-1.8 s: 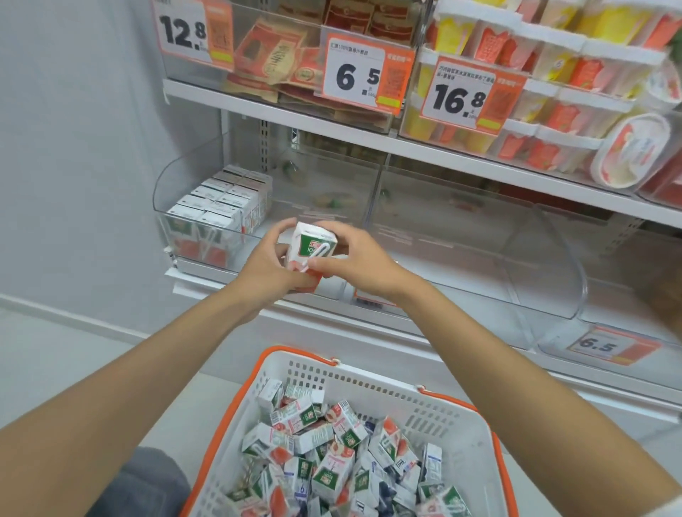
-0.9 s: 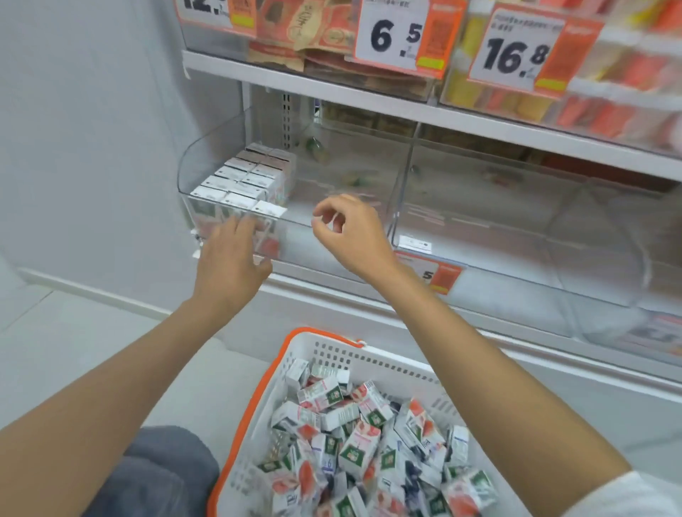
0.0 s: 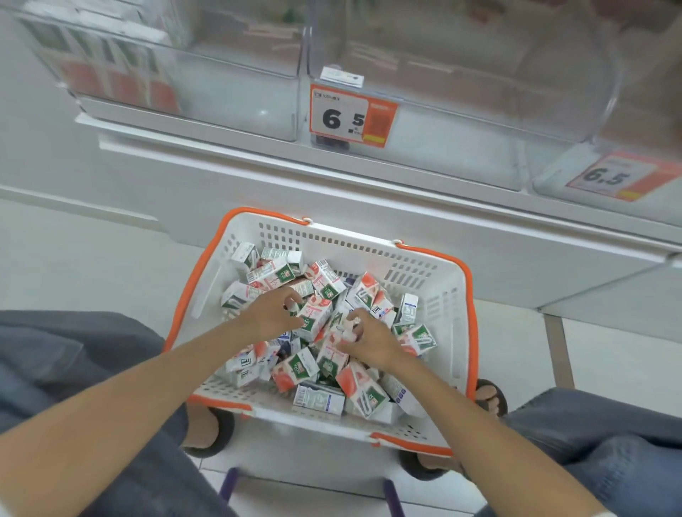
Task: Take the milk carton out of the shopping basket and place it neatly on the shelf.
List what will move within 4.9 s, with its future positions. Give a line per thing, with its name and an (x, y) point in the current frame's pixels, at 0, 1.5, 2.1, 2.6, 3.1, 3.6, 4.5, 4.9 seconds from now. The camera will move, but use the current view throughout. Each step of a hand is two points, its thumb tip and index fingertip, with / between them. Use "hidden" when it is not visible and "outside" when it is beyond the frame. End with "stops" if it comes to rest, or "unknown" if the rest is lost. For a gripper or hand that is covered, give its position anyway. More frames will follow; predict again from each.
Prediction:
white and green peach drink carton: (313, 318) (301, 250) outside (165, 29) (151, 20) stops
white and green peach drink carton: (339, 343) (306, 235) outside (165, 11) (161, 6) stops
left hand: (304, 322)/(302, 303) (320, 272)/(306, 223) (187, 58)/outside (150, 66)/(113, 16) (183, 111)/(155, 72) (311, 301)/(303, 288) (314, 301)/(312, 293) (318, 311)/(317, 302)
right hand: (335, 344)/(346, 321) (308, 238)/(305, 209) outside (158, 29)/(165, 6) (221, 63)/(210, 32) (392, 310)/(397, 291) (372, 290)/(377, 294) (392, 298)/(389, 297)

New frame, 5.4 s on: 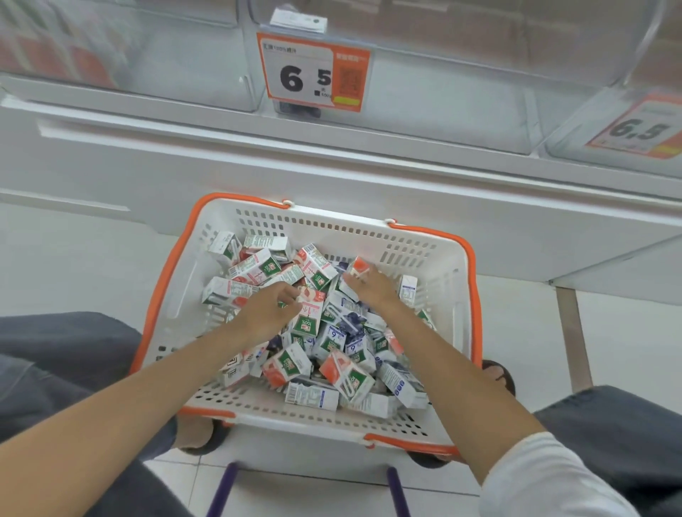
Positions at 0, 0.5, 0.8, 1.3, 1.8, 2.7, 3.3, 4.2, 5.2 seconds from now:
white and green peach drink carton: (355, 276) (299, 289) (259, 271) (250, 239) (212, 198) outside outside hidden hidden
white and green peach drink carton: (315, 267) (315, 267) (312, 264) (298, 252) (233, 204) outside outside hidden hidden
white and green peach drink carton: (308, 312) (308, 312) (308, 312) (308, 312) (308, 312) hidden hidden hidden (265, 287)
left hand: (302, 302)/(300, 293) (301, 276)/(302, 282) (267, 293)/(250, 268) (264, 237)/(251, 245) (197, 163)/(237, 170) outside outside (266, 288)/(263, 284) (278, 277)/(259, 263)
right hand: (343, 275)/(355, 269) (305, 283)/(307, 255) (303, 282)/(324, 262) (285, 248)/(277, 219) (212, 171)/(205, 151) outside outside (291, 312)/(306, 279) (326, 328)/(328, 309)

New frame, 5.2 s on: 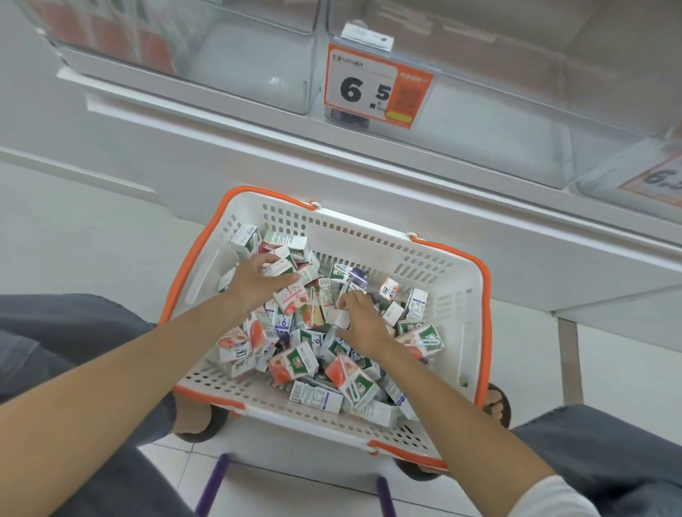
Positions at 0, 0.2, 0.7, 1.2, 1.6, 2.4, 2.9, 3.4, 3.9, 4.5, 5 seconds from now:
white and green peach drink carton: (285, 284) (294, 271) (245, 44) outside outside outside outside hidden hidden hidden hidden
white and purple grape drink carton: (338, 317) (348, 289) outside (372, 16) stops
white and green peach drink carton: (293, 364) (293, 364) (293, 364) (293, 364) (293, 364) (293, 364) (293, 364) (293, 364) (311, 318) (297, 274) (224, 26)
white and green peach drink carton: (352, 381) (352, 381) (352, 381) (352, 381) (352, 381) (352, 381) (352, 381) (352, 381) (352, 381) (325, 297) (239, 24)
left hand: (299, 276)/(279, 260) (308, 265)/(295, 245) (278, 50)/(268, 17) outside outside outside (190, 57)/(183, 56) (277, 295)/(276, 294) (312, 339)/(309, 311) (303, 275)/(297, 254) (240, 80)/outside
right hand: (335, 331)/(340, 313) (348, 295)/(356, 259) outside outside outside outside (247, 23)/outside (308, 341)/(319, 325) (342, 331)/(350, 310) (329, 299)/(335, 278) (197, 14)/outside

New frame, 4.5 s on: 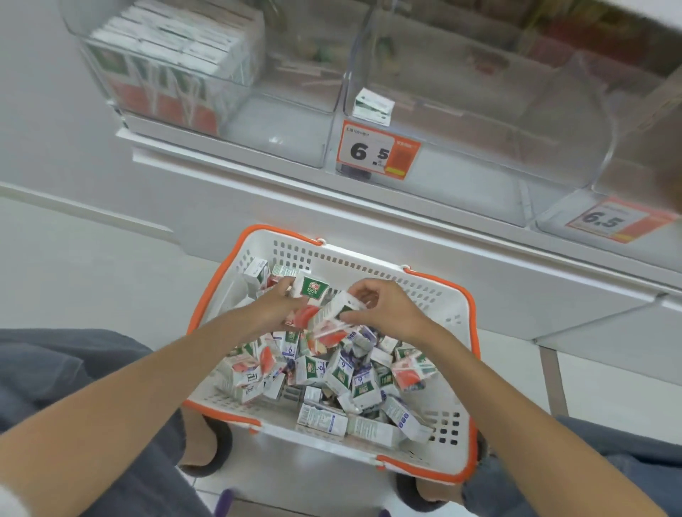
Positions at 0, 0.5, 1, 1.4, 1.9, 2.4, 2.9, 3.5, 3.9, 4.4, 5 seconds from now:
white and green peach drink carton: (306, 302) (276, 111) (236, 61) (241, 64) stops
white and green peach drink carton: (335, 319) (286, 110) (235, 104) (237, 110) stops
white and green peach drink carton: hidden hidden hidden hidden (252, 283) (236, 292) (221, 280) (227, 249) (239, 169) (277, 7) (261, 50)
white and green peach drink carton: hidden hidden hidden hidden hidden (290, 317) (264, 295) (265, 254) (255, 186) (265, 36) (257, 66)
left hand: (314, 300)/(307, 284) (290, 148)/(250, 61) (210, 134)/(188, 52) (208, 136)/(185, 52) (264, 301)/(260, 271) (246, 301)/(232, 288) (230, 284)/(220, 273) (240, 228)/(241, 230) (263, 199)/(251, 138) (224, 110)/(211, 55) (225, 108)/(209, 54)
right hand: (339, 320)/(343, 302) (263, 106)/(274, 85) (208, 62)/(235, 51) (225, 80)/(246, 49) (301, 300)/(305, 292) (292, 314)/(295, 316) (253, 309)/(258, 286) (273, 245)/(267, 230) (235, 175)/(236, 138) (245, 31)/outside (241, 62)/(268, 43)

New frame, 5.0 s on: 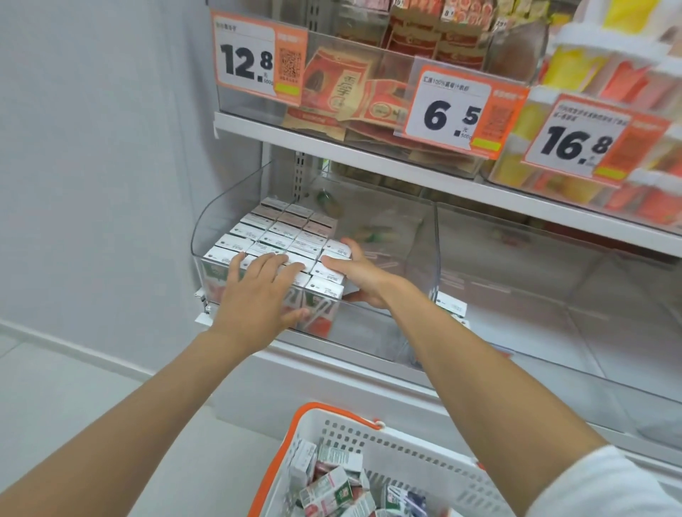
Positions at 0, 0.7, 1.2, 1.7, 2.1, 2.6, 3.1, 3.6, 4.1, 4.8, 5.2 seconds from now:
white and green peach drink carton: (326, 494) (326, 494) (326, 494) (326, 494) (326, 494) (319, 490) (275, 459) (345, 421) (378, 259) (346, 239) (346, 237)
white and green peach drink carton: hidden hidden hidden hidden hidden hidden outside (361, 427) (397, 243) (348, 228) (350, 228)
left hand: (309, 307)/(300, 262) (345, 462)/(335, 433) outside/(327, 512) outside/(333, 513) outside (341, 502)/(332, 504) (284, 469)/(279, 445) (380, 472)/(349, 410) (354, 306)/(320, 240) (321, 271)/(316, 242) (320, 270)/(307, 244)
right hand: (322, 262)/(341, 241) (381, 441)/(374, 420) (348, 499)/(365, 485) (342, 502)/(362, 478) outside/(363, 499) outside/(342, 497) outside/(317, 508) (376, 442)/(367, 412) (363, 272)/(395, 238) (333, 240)/(339, 233) (338, 249)/(356, 221)

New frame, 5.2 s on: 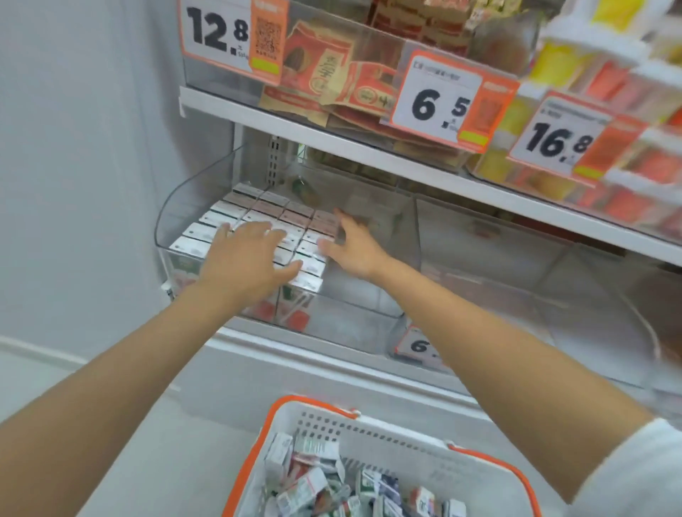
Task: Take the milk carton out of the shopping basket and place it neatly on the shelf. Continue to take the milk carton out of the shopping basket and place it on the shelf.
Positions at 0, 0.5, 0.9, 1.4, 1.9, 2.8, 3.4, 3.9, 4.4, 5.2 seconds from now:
white and green peach drink carton: hidden outside outside (387, 515) (417, 453) (378, 282) (330, 310) (324, 308) stops
white and purple grape drink carton: hidden hidden hidden outside (491, 466) (428, 282) (428, 282) (428, 282) hidden hidden
left hand: (298, 262)/(284, 234) (379, 499)/(368, 486) outside outside (433, 475)/(415, 450) (385, 304)/(384, 280) (294, 322)/(295, 281) (317, 483)/(319, 471) outside outside/(309, 489)
right hand: (316, 240)/(335, 211) (459, 516)/(446, 493) outside outside (485, 463)/(480, 435) (420, 246)/(411, 228) (329, 288)/(335, 280) (382, 510)/(370, 501) outside/(315, 510) outside/(343, 510)

